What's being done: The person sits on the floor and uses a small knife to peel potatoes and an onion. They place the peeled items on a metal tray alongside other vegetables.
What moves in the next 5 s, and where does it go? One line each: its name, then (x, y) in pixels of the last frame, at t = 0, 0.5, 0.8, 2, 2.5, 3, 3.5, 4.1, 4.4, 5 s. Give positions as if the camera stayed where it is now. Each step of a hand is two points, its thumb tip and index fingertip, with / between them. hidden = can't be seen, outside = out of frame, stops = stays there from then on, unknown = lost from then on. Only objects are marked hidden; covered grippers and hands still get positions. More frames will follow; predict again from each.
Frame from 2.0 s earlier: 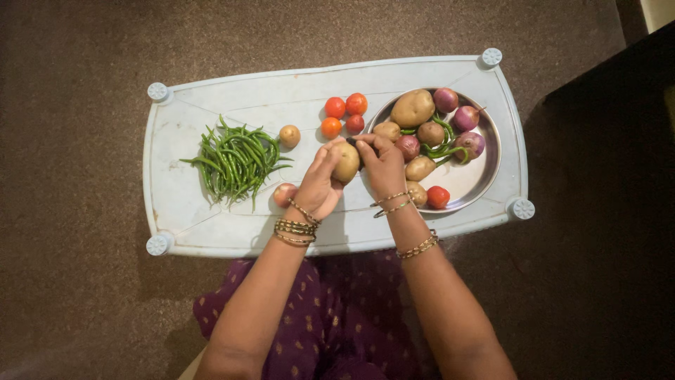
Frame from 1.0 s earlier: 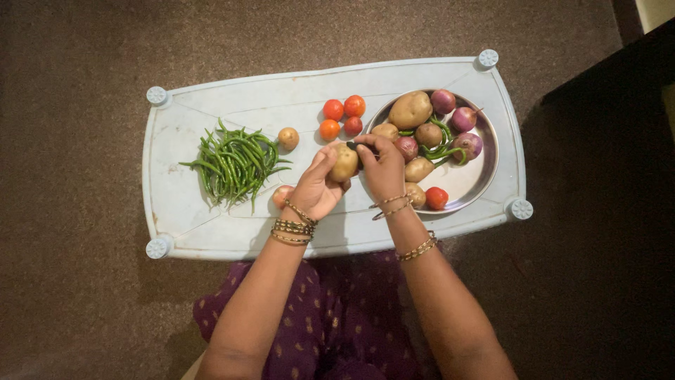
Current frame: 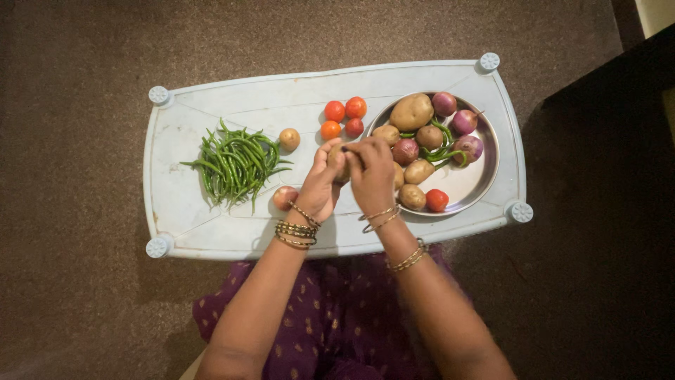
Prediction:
medium yellow-brown potato: (339, 163) (330, 149) (348, 166) (349, 167) (327, 148) (345, 162) (337, 156) (341, 151) (346, 166) (331, 149)
small black cloth: (339, 155) (331, 160) (358, 146) (358, 148) (327, 164) (358, 156) (345, 158) (336, 158) (333, 162) (328, 168)
left hand: (337, 155)/(339, 142) (311, 144)/(327, 132) (331, 154)/(346, 144) (345, 163)/(345, 143) (315, 145)/(320, 133) (338, 156)/(341, 140) (328, 151)/(332, 137) (315, 147)/(339, 138) (357, 160)/(355, 149) (316, 146)/(325, 135)
right hand: (350, 154)/(351, 147) (333, 175)/(327, 165) (366, 151)/(360, 140) (367, 151)/(362, 143) (332, 177)/(327, 171) (363, 156)/(362, 147) (349, 164)/(349, 155) (333, 169)/(332, 162) (359, 159)/(354, 149) (328, 179)/(326, 172)

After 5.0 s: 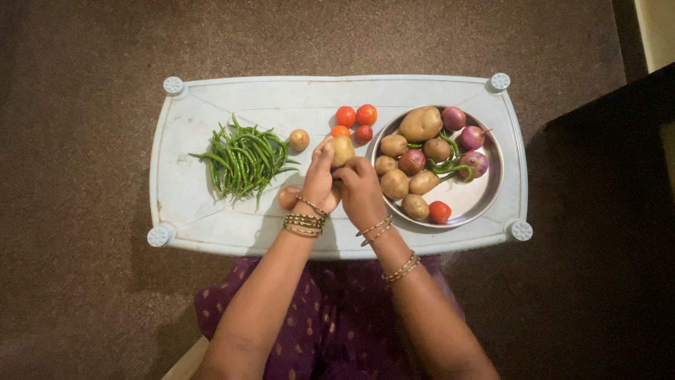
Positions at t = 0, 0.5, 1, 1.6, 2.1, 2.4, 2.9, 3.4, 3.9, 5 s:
medium yellow-brown potato: (341, 151) (357, 165) (342, 152) (356, 168) (344, 160) (339, 152) (343, 151) (355, 171) (336, 154) (356, 170)
small black cloth: (337, 170) (371, 156) (338, 166) (366, 156) (351, 157) (339, 167) (340, 164) (364, 153) (336, 167) (366, 155)
left hand: (327, 147)/(335, 137) (351, 160)/(353, 147) (327, 149)/(334, 138) (361, 162)/(359, 149) (333, 148)/(340, 142) (325, 145)/(339, 141) (328, 146)/(335, 138) (353, 161)/(353, 151) (324, 146)/(335, 144) (364, 170)/(357, 152)
right hand: (337, 180)/(336, 174) (376, 156)/(375, 148) (337, 180)/(335, 171) (373, 152)/(371, 147) (355, 161)/(357, 156) (343, 176)/(342, 169) (345, 171)/(343, 165) (370, 153)/(371, 149) (339, 180)/(338, 173) (373, 154)/(372, 152)

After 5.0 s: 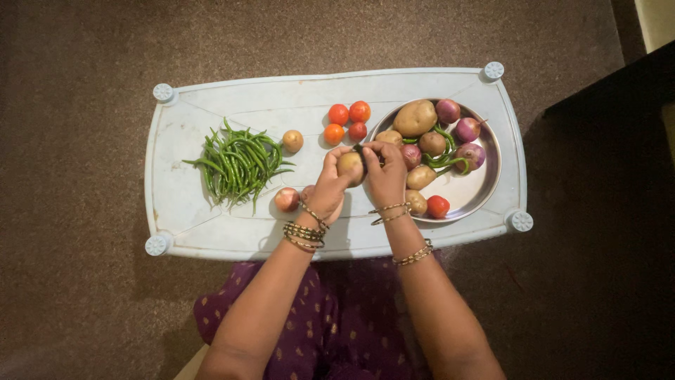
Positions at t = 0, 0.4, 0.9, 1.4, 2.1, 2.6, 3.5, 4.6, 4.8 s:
medium yellow-brown potato: (350, 168) (329, 150) (342, 162) (346, 164) (336, 153) (333, 155) (329, 159) (338, 163) (333, 162)
small black cloth: (360, 152) (335, 157) (353, 158) (357, 150) (339, 158) (346, 151) (343, 160) (351, 156) (338, 156)
left hand: (358, 168)/(351, 150) (314, 145)/(328, 139) (330, 152)/(341, 142) (335, 155)/(345, 144) (320, 147)/(332, 140) (332, 154)/(341, 148) (312, 150)/(322, 143) (327, 152)/(333, 143) (321, 153)/(329, 143)
right hand: (367, 151)/(365, 149) (334, 175)/(333, 166) (360, 157)/(358, 149) (363, 154)/(362, 147) (335, 173)/(332, 163) (344, 163)/(340, 155) (346, 162)/(346, 155) (356, 155)/(352, 151) (344, 164)/(344, 152)

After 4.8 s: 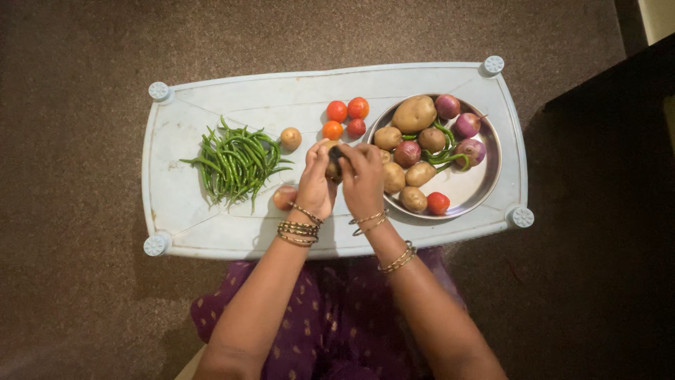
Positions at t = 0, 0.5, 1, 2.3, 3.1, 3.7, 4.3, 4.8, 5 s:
medium yellow-brown potato: (332, 159) (319, 148) (351, 169) hidden hidden (352, 174) (334, 172) (330, 174) (328, 175)
small black cloth: (336, 153) (333, 157) (361, 148) (335, 156) (344, 153) (358, 153) (335, 149) (321, 158) (323, 159)
left hand: (320, 150)/(327, 140) (296, 141)/(324, 137) (342, 157)/(351, 149) (315, 151)/(332, 144) (330, 159)/(338, 148) (354, 173)/(354, 155) (327, 155)/(333, 145) (299, 146)/(328, 148) (309, 149)/(333, 152)
right hand: (343, 161)/(343, 149) (331, 175)/(330, 169) (366, 150)/(367, 141) (330, 173)/(331, 168) (340, 165)/(339, 158) (360, 145)/(364, 149) (340, 158)/(341, 146) (323, 175)/(317, 165) (330, 166)/(330, 159)

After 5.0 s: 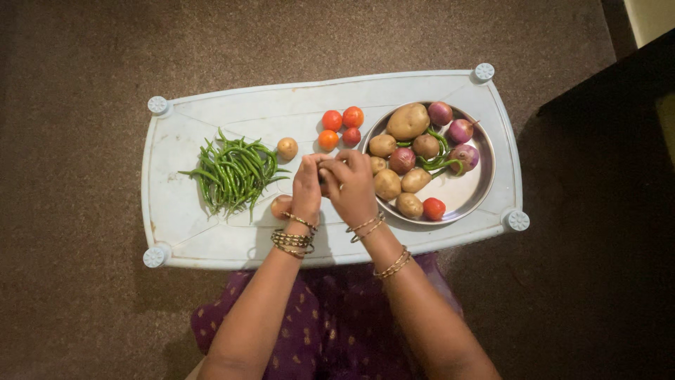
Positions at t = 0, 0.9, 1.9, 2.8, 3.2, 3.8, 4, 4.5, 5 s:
medium yellow-brown potato: (324, 182) (322, 183) (318, 160) (324, 157) (318, 157) (331, 171) (317, 156) (336, 175) (324, 157)
small black cloth: (318, 166) (325, 166) (317, 168) (326, 159) (324, 160) (332, 165) (323, 163) (338, 165) (329, 161)
left hand: (305, 157)/(328, 159) (292, 155)/(319, 155) (284, 153)/(316, 148) (312, 157)/(326, 154) (307, 155)/(322, 147) (318, 161)/(326, 153) (303, 154)/(318, 150) (323, 162)/(330, 151) (312, 155)/(323, 145)
right hand: (325, 173)/(324, 166) (334, 163)/(335, 164) (312, 191)/(305, 176) (326, 169)/(327, 167) (320, 180)/(317, 173) (337, 161)/(340, 157) (320, 183)/(320, 177) (343, 160)/(341, 153) (330, 171)/(331, 165)

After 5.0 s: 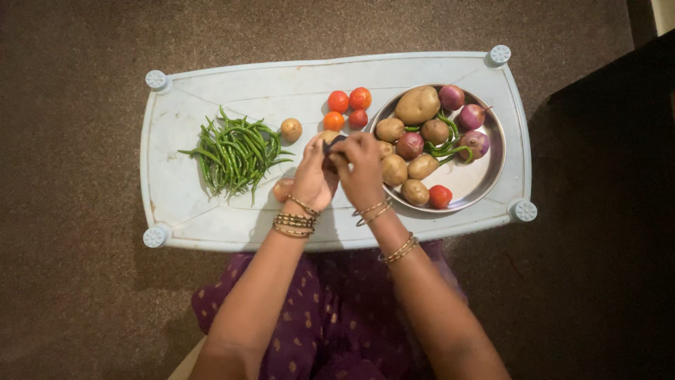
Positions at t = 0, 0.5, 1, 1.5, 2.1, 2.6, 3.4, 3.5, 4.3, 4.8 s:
medium yellow-brown potato: (329, 141) (338, 160) (345, 159) (344, 158) (324, 153) (342, 150) hidden hidden (317, 138) (317, 138)
small black cloth: (334, 146) (343, 145) (351, 145) (359, 148) (406, 135) (439, 131) (501, 135) (503, 132) (537, 143) (533, 147)
small bunch of green chillies: (445, 141) (445, 141) (445, 141) (445, 141) (445, 141) (445, 141) (445, 141) (445, 141) (464, 127) (459, 154)
left hand: (316, 139)/(327, 129) (330, 148)/(333, 133) (333, 145)/(343, 137) (331, 143)/(347, 145) (337, 159)/(317, 141) (352, 161)/(339, 136) (338, 131)/(328, 110) (341, 130)/(329, 109) (444, 165)/(448, 138) (436, 160)/(437, 157)
right hand: (335, 157)/(336, 150) (342, 148)/(342, 142) (359, 136)/(359, 137) (362, 149)/(362, 141) (412, 129)/(413, 124) (449, 126)/(451, 119) (520, 131)/(524, 125) (522, 128)/(526, 122) (558, 143)/(564, 135) (552, 148)/(559, 140)

